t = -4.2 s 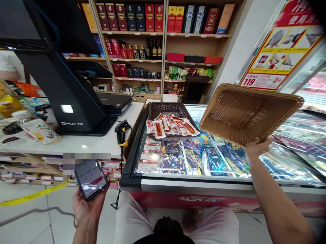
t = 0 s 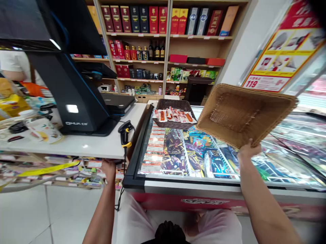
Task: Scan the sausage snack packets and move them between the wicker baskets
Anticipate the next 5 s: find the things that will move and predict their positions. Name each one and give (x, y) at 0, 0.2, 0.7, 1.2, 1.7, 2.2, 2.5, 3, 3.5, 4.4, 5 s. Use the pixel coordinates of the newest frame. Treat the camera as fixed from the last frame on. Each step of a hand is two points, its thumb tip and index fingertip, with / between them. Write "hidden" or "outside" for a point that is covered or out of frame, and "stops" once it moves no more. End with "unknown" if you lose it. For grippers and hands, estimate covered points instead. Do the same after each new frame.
black and yellow barcode scanner: (125, 131) (125, 131) (125, 131) (138, 123) (146, 100) (159, 113) (173, 123) (176, 126) (175, 124) (167, 121) (168, 121)
tan wicker basket: (243, 117) (237, 115) (238, 118) (236, 115) (236, 115) (236, 115) (236, 115) (236, 115) (236, 115) (239, 114) (241, 110)
sausage snack packet: hidden hidden hidden hidden hidden (180, 116) (198, 117) (199, 118) (220, 116) (229, 129) (229, 129)
left hand: (111, 158)/(108, 161) (111, 157)/(110, 156) (125, 138)/(118, 137) (140, 134)/(132, 129) (159, 108)/(152, 109) (170, 117)/(162, 118) (180, 127)/(174, 133) (182, 131)/(176, 138) (181, 130)/(175, 135) (175, 125)/(169, 130) (175, 124)/(169, 130)
right hand: (251, 140)/(250, 140) (249, 137)/(249, 139) (251, 141)/(269, 142) (178, 131)/(176, 129) (166, 114)/(166, 115) (188, 116)/(185, 117) (211, 119)/(207, 121) (211, 119)/(208, 121) (230, 121)/(226, 122) (258, 138)/(267, 137) (194, 119)/(194, 122)

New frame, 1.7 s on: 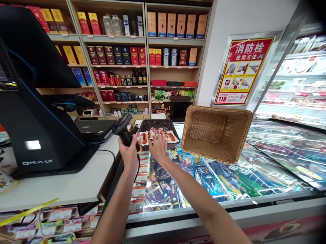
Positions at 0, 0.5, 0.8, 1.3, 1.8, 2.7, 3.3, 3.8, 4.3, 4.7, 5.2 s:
black and yellow barcode scanner: (123, 129) (139, 140) (155, 149) (158, 152) (156, 150) (149, 147) (150, 147) (155, 149) (160, 152) (154, 148) (144, 145)
sausage snack packet: hidden (163, 139) (181, 138) (181, 138) (200, 134) (211, 146) (211, 146) (211, 146) (211, 146) hidden hidden
sausage snack packet: hidden hidden hidden hidden hidden hidden hidden (181, 142) (185, 139) (207, 139) (213, 147)
left hand: (137, 135)/(130, 137) (150, 143)/(143, 145) (162, 153)/(157, 159) (164, 156)/(160, 164) (164, 155)/(159, 161) (157, 150)/(152, 156) (157, 149)/(152, 156) (162, 153)/(157, 159) (166, 156)/(161, 164) (163, 153)/(157, 158) (151, 147)/(147, 153)
right hand: (148, 139)/(149, 139) (171, 138)/(168, 139) (192, 139)/(189, 141) (192, 139)/(190, 141) (210, 139)/(207, 139) (239, 151)/(246, 149) (179, 139)/(178, 142) (192, 142)/(191, 145) (194, 141)/(193, 144) (214, 143)/(214, 145) (167, 138)/(171, 138)

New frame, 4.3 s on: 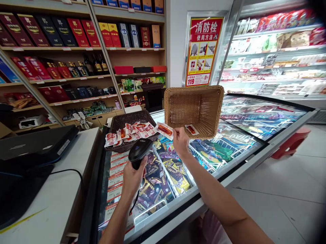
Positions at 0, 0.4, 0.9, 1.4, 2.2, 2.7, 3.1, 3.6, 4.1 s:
black and yellow barcode scanner: (140, 152) (132, 150) (116, 151) (126, 150) (140, 151) (126, 149) (120, 150) (112, 151) (134, 151)
sausage snack packet: (165, 130) (185, 124) (191, 131) stops
sausage snack packet: hidden hidden hidden (156, 131) (168, 131) (179, 129) (178, 136) (178, 136) hidden
sausage snack packet: hidden hidden hidden hidden hidden hidden hidden (141, 128) (167, 132)
left hand: (147, 157)/(143, 166) (142, 155)/(137, 161) (126, 152)/(123, 159) (136, 153)/(131, 162) (147, 158)/(142, 163) (136, 153)/(131, 159) unknown
right hand: (174, 130)/(174, 133) (192, 127)/(193, 129) (145, 134)/(149, 132) (164, 130)/(162, 131) (175, 130)/(173, 131) (186, 130)/(184, 131) (150, 133)/(152, 131) (149, 128)/(146, 131) (178, 132)/(175, 138)

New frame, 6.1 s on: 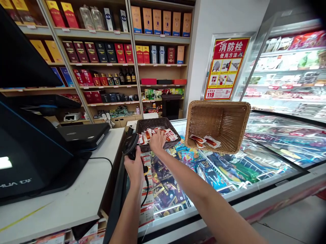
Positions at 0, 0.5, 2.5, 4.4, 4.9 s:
black and yellow barcode scanner: (131, 146) (156, 146) (132, 146) (155, 145) (128, 144)
sausage snack packet: hidden (184, 140) (209, 139) hidden hidden
sausage snack packet: hidden hidden hidden (214, 135) (220, 143)
left hand: (139, 147)/(138, 150) (164, 150)/(157, 156) (141, 147)/(138, 153) (165, 150)/(156, 153) (137, 146)/(134, 151)
right hand: (152, 137)/(151, 136) (193, 138)/(191, 140) (152, 139)/(155, 139) (219, 138)/(215, 139) (163, 136)/(162, 131)

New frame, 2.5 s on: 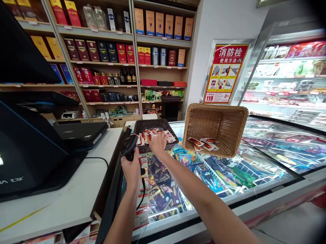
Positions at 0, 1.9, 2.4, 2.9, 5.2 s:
black and yellow barcode scanner: (129, 146) (152, 146) (124, 144) (144, 146) (119, 146)
sausage snack packet: hidden (210, 139) (218, 146) stops
left hand: (137, 147)/(135, 154) (162, 152)/(153, 155) (134, 146)/(131, 152) (154, 150)/(148, 155) (129, 147)/(126, 153)
right hand: (150, 140)/(153, 140) (217, 141)/(213, 142) (161, 138)/(160, 132) (179, 136)/(175, 139) (135, 139)/(140, 140)

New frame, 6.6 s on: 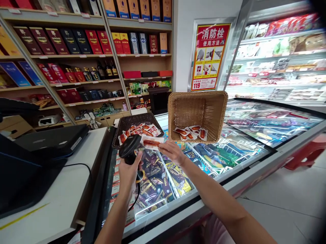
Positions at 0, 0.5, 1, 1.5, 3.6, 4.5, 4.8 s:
black and yellow barcode scanner: (130, 148) (118, 150) (136, 148) (149, 151) hidden (150, 152) (141, 149)
sausage snack packet: (152, 142) (142, 154) (163, 135) (165, 134) (162, 138) (165, 134) (196, 127)
left hand: (143, 152)/(135, 154) (135, 151)/(127, 154) (146, 153)/(141, 160) (154, 157)/(150, 159) unknown
right hand: (160, 152)/(156, 153) (149, 156)/(148, 150) (163, 139)/(165, 135) (166, 137)/(167, 134) (161, 140)/(165, 140) (166, 136)/(170, 135) (196, 126)/(202, 124)

